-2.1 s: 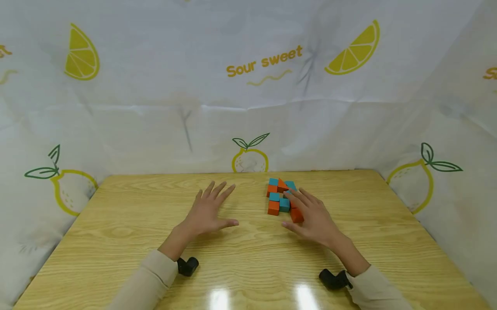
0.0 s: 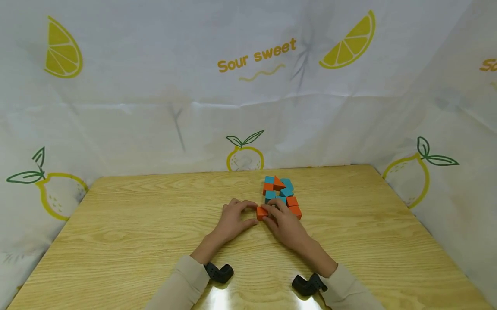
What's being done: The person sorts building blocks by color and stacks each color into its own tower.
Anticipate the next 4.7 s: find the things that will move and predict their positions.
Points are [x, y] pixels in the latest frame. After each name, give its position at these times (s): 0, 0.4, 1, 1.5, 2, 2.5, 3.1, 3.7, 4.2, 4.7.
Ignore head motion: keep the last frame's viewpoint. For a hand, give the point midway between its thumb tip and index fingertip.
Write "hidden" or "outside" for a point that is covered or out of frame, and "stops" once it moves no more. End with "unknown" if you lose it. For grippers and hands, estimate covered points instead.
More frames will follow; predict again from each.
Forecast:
orange cube block: [262, 212] [261, 212] [249, 213] [231, 216] [216, 219] stops
left hand: [264, 214] [263, 214] [250, 214] [232, 218] [217, 220] stops
right hand: [267, 213] [268, 213] [256, 213] [237, 216] [222, 219] [219, 220] [220, 219] [234, 220] [261, 218] [295, 209]

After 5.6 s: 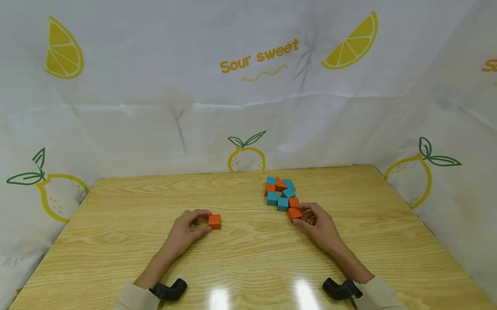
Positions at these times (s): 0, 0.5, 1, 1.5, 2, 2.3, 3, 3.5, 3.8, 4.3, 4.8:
orange cube block: [294, 214] [293, 215] [292, 216] [291, 217] [288, 215] [278, 212] [252, 212] [233, 215] [228, 217] stops
right hand: [302, 215] [302, 216] [301, 218] [300, 218] [296, 214] [286, 213] [259, 213] [241, 215] [235, 216] [232, 218] [232, 220]

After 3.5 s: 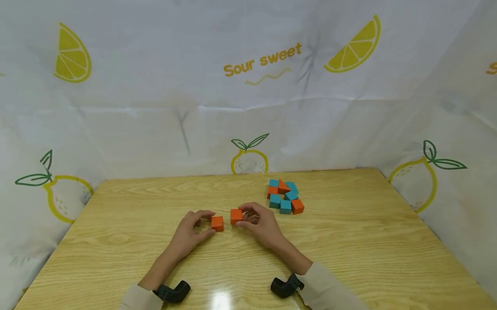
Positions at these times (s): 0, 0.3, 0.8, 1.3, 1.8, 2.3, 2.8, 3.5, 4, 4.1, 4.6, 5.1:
right hand: [244, 217] [237, 218] [235, 220] [235, 222] [235, 223] [235, 223] [239, 220] [295, 211] [308, 206] [307, 206] stops

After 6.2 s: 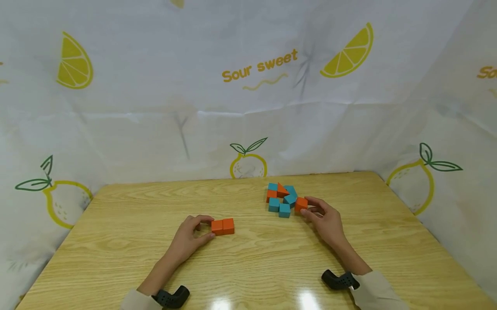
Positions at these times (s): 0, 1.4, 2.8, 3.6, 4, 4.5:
orange cube block: [301, 205] [255, 209] [216, 221] stops
right hand: [311, 205] [263, 210] [224, 220] stops

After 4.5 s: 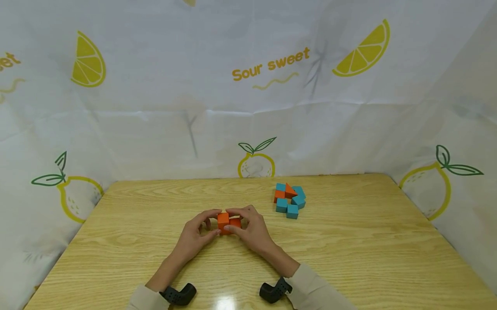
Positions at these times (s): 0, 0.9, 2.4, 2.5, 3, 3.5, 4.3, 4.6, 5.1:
orange cube block: [280, 195] [280, 195] [280, 195] [280, 195] [278, 195] [273, 198] [268, 201] [266, 201] [261, 199]
right hand: [231, 220] [233, 216] [277, 195] [278, 195] [279, 197] [275, 197] [275, 200] [274, 202] [268, 199]

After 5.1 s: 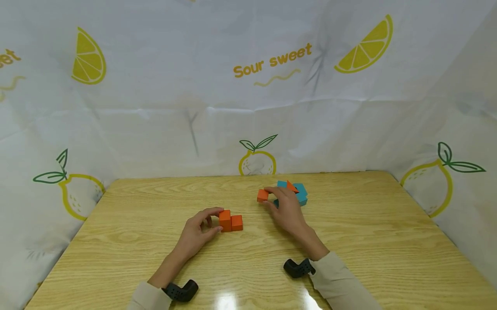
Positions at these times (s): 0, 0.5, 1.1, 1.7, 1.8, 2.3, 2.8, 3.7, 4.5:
orange cube block: [262, 196] [253, 200] [241, 211] [237, 217] stops
right hand: [269, 197] [260, 201] [248, 211] [244, 216] [243, 216] [243, 216] [243, 217] [264, 196] [290, 189]

